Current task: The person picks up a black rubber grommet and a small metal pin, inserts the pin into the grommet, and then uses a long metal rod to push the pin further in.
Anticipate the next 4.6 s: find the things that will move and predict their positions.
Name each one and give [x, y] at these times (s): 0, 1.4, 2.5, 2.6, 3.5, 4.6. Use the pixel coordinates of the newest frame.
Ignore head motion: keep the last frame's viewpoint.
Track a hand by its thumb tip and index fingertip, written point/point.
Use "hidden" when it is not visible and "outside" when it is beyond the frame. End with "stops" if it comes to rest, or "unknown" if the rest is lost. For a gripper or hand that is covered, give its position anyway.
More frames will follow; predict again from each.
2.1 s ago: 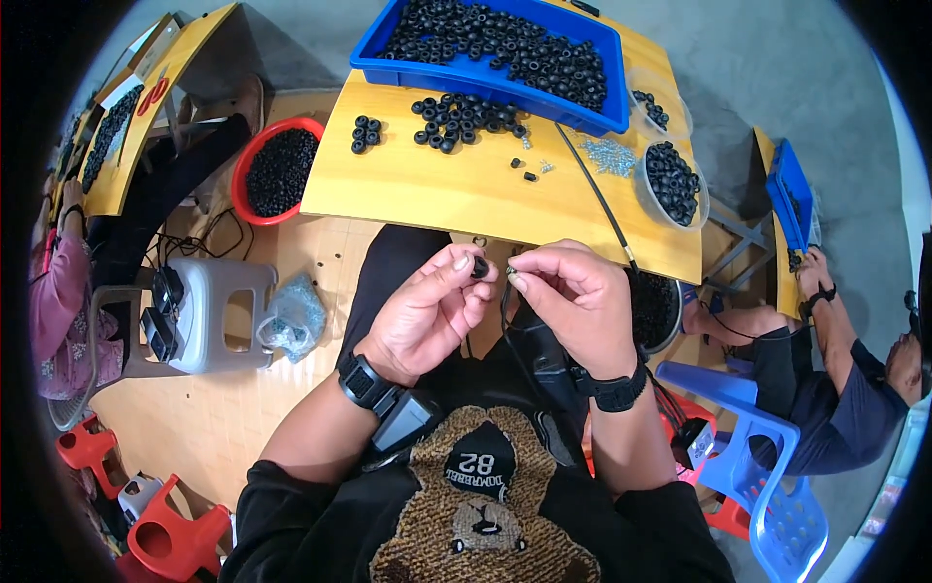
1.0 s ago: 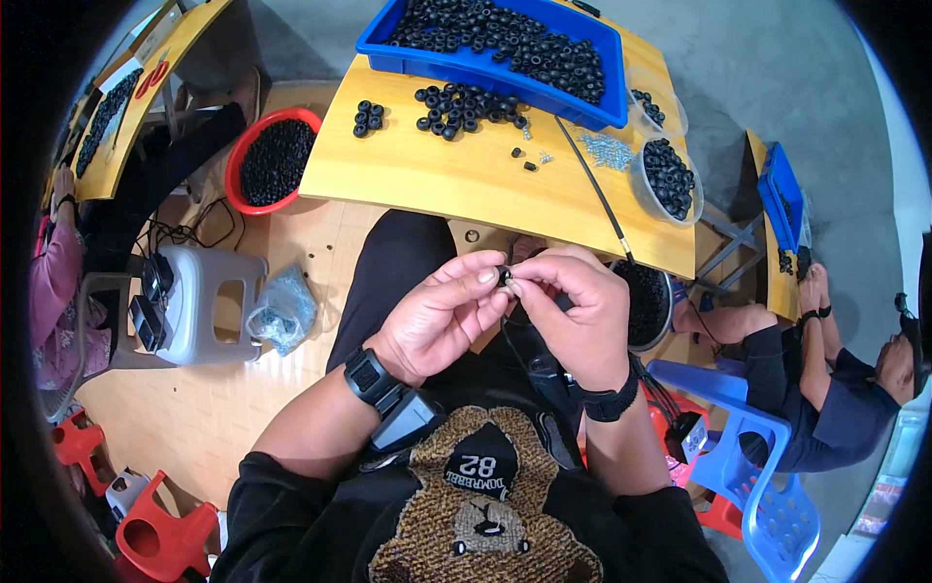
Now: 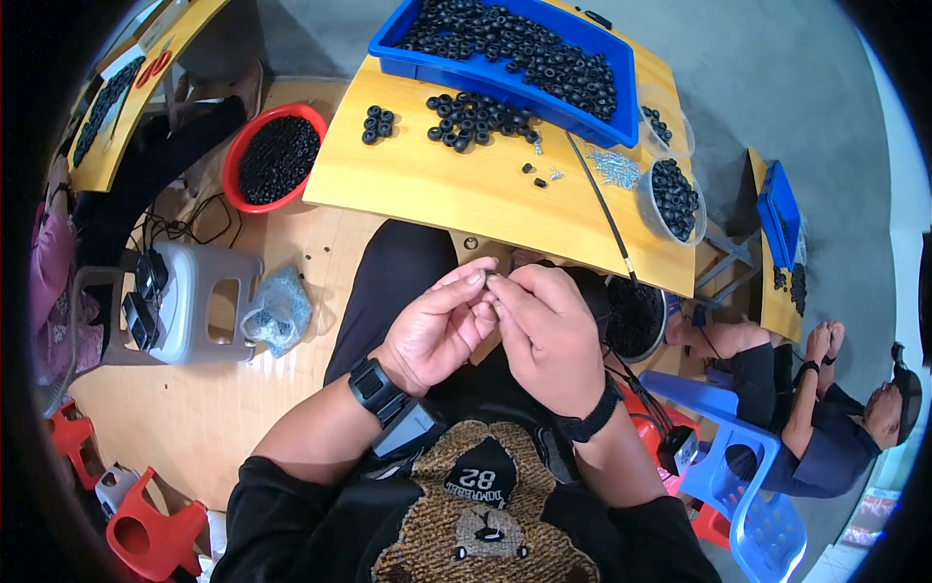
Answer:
black rubber grommet: [489, 277] [467, 254] [508, 291] [508, 291] [510, 297] [515, 295]
small black plug: [540, 182] [546, 200] [523, 293] [523, 293] [522, 300] [529, 298]
left hand: [469, 279]/[488, 265] [450, 252]/[464, 242] [490, 288]/[505, 277] [490, 287]/[505, 277] [490, 297]/[506, 282] [493, 295]/[511, 277]
right hand: [505, 312]/[500, 282] [544, 211]/[545, 190] [526, 304]/[523, 284] [526, 304]/[523, 284] [525, 308]/[525, 291] [533, 310]/[533, 291]

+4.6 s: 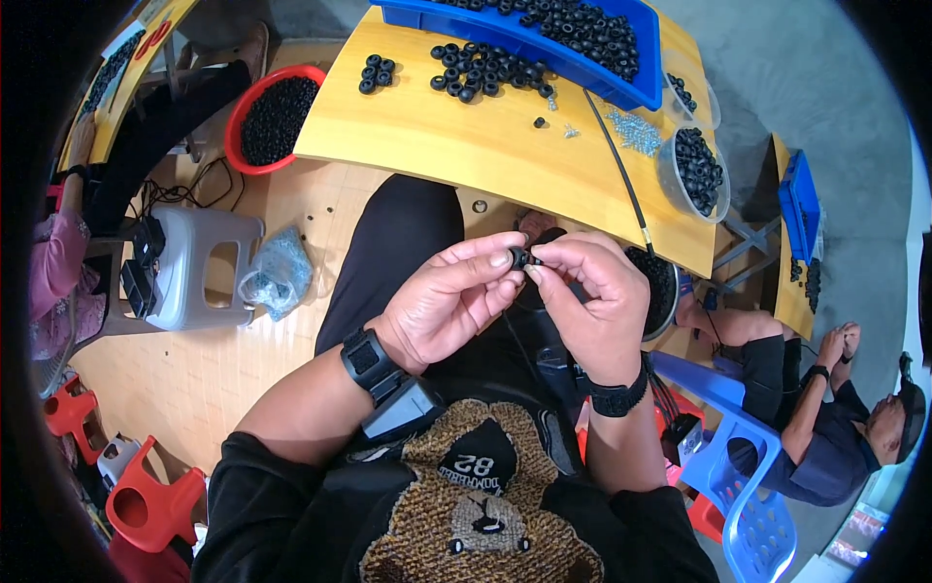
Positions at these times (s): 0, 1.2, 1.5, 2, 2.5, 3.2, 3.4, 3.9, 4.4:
black rubber grommet: [518, 258] [515, 257] [517, 257] [519, 260] [516, 272] [518, 279] [515, 278] [519, 305] [499, 314]
small black plug: [533, 261] [529, 263] [530, 260] [529, 264] [521, 278] [524, 284] hidden hidden hidden
left hand: [493, 256]/[516, 239] [491, 255]/[514, 237] [492, 255]/[515, 240] [494, 260]/[517, 241] [498, 272]/[517, 251] [498, 277]/[514, 262] [497, 276]/[508, 256] [505, 307]/[505, 272] [495, 322]/[498, 283]
right hand: [538, 275]/[539, 255] [533, 279]/[532, 257] [532, 276]/[533, 257] [533, 280]/[538, 261] [535, 283]/[540, 272] [527, 301]/[530, 281] [519, 298]/[519, 268] [524, 342]/[498, 303] [498, 346]/[486, 317]

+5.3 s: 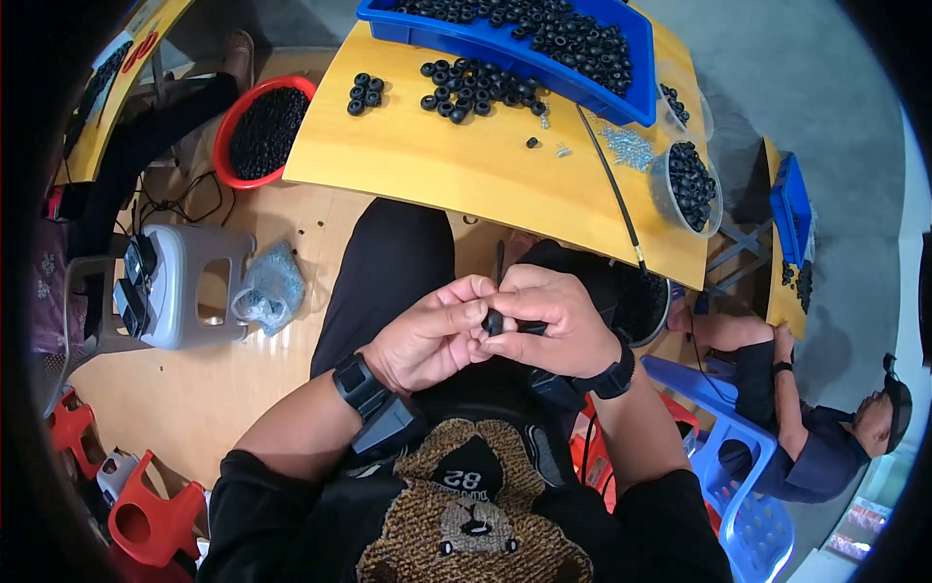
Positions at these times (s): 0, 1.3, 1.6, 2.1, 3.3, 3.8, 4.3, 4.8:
black rubber grommet: [492, 322] [473, 329] [468, 320] [486, 329] [479, 325] [461, 282] [458, 278] [468, 278]
left hand: [479, 313]/[489, 296] [462, 313]/[482, 295] [456, 306]/[479, 291] [473, 319]/[487, 295] [469, 317]/[485, 295] [442, 271]/[469, 257] [440, 276]/[472, 265] [448, 274]/[481, 263]
right hand: [486, 353]/[476, 320] [475, 358]/[471, 318] [463, 342]/[470, 313] [477, 353]/[473, 327] [471, 352]/[468, 323] [466, 304]/[466, 273] [475, 303]/[469, 269] [481, 302]/[474, 269]

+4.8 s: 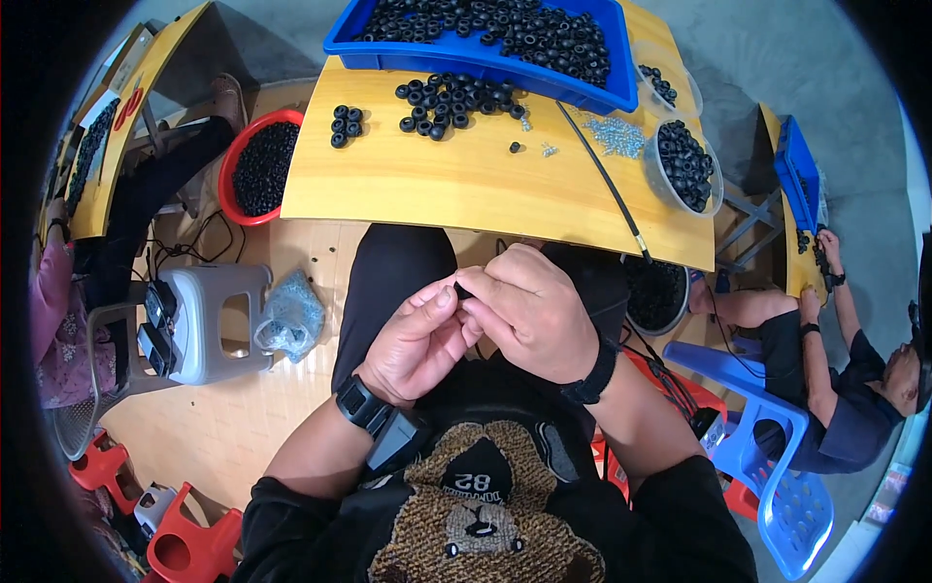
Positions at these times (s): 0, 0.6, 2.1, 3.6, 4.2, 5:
black rubber grommet: [463, 290] [485, 314] [483, 309] hidden hidden hidden
black rubber grommet: [517, 111] [517, 111] [517, 111] [517, 111] [517, 111] [512, 149]
left hand: [444, 288]/[476, 273] [468, 341]/[509, 305] [464, 300]/[486, 302] [467, 276]/[487, 272] [449, 267]/[470, 260] [452, 260]/[471, 250]
right hand: [477, 312]/[465, 281] [427, 363]/[423, 252] [487, 327]/[477, 295] [545, 222]/[546, 212] [517, 153]/[519, 141] [514, 167]/[518, 159]

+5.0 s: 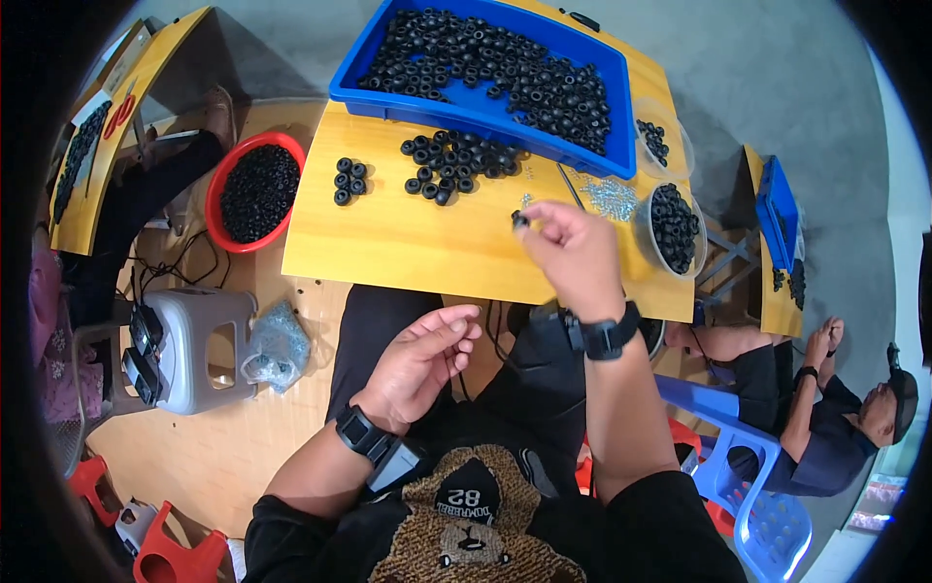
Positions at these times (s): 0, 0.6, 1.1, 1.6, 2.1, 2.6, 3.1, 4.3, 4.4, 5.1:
black rubber grommet: [520, 220] [478, 348] [464, 330] [449, 305] [466, 326] [502, 385] [501, 379] [466, 345] [464, 343] [441, 325]
small metal pin: hidden hidden hidden hidden hidden [525, 367] [520, 380] [469, 342] [466, 341] [444, 323]
left hand: [455, 324]/[472, 313] [462, 339]/[479, 330] [452, 331]/[463, 316] [435, 301]/[458, 297] [447, 319]/[475, 314] [495, 395]/[499, 361] [476, 369]/[499, 356] [448, 343]/[463, 326] [446, 342]/[461, 325] [423, 325]/[439, 308]
right hand: [518, 235]/[522, 226] [485, 362]/[478, 332] [549, 191]/[550, 187] [530, 176]/[536, 175] [530, 310]/[529, 303] [538, 376]/[535, 363] [536, 388]/[527, 375] [548, 285]/[549, 271] [546, 274]/[547, 260] [516, 227]/[523, 221]

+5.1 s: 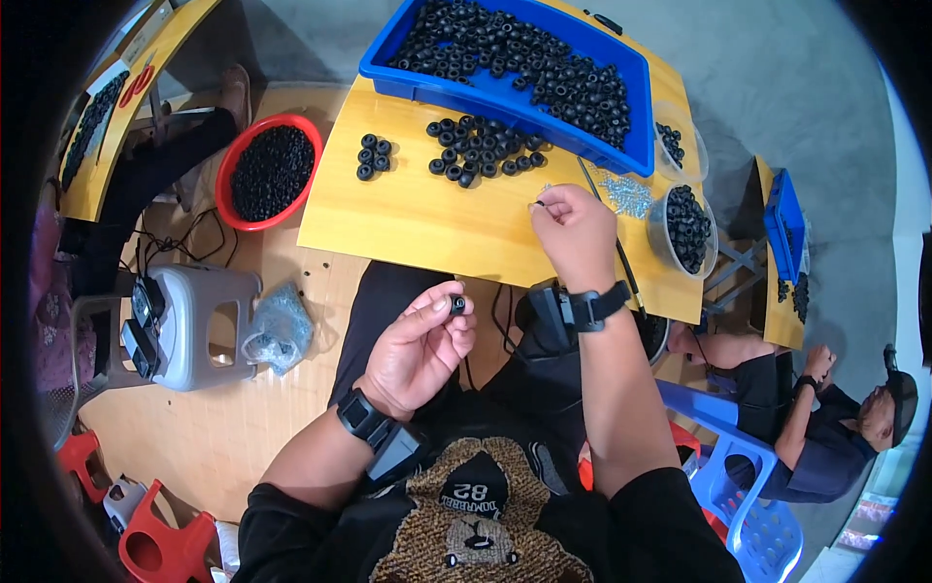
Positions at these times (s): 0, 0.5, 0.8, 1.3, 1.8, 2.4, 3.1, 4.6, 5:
black rubber grommet: [456, 305] [494, 333] [508, 355] [515, 358] [513, 360] [514, 368] [514, 374] [516, 405] [511, 407]
small metal pin: [459, 305] [496, 333] [511, 355] hidden hidden hidden hidden hidden hidden
small black plug: [539, 204] [554, 331] [536, 371] [532, 378] [531, 380] [531, 386] [532, 395] hidden hidden
left hand: [438, 305]/[454, 289] [473, 332]/[492, 314] [489, 353]/[507, 335] [497, 360]/[514, 341] [496, 367]/[509, 343] [497, 379]/[510, 350] [497, 388]/[505, 358] [512, 410]/[509, 363] [509, 416]/[511, 363]
right hand: [532, 215]/[539, 210] [549, 340]/[545, 314] [535, 371]/[530, 350] [534, 378]/[534, 364] [535, 380]/[530, 366] [537, 380]/[530, 367] [536, 393]/[529, 379] [525, 433]/[502, 394] [512, 431]/[493, 398]

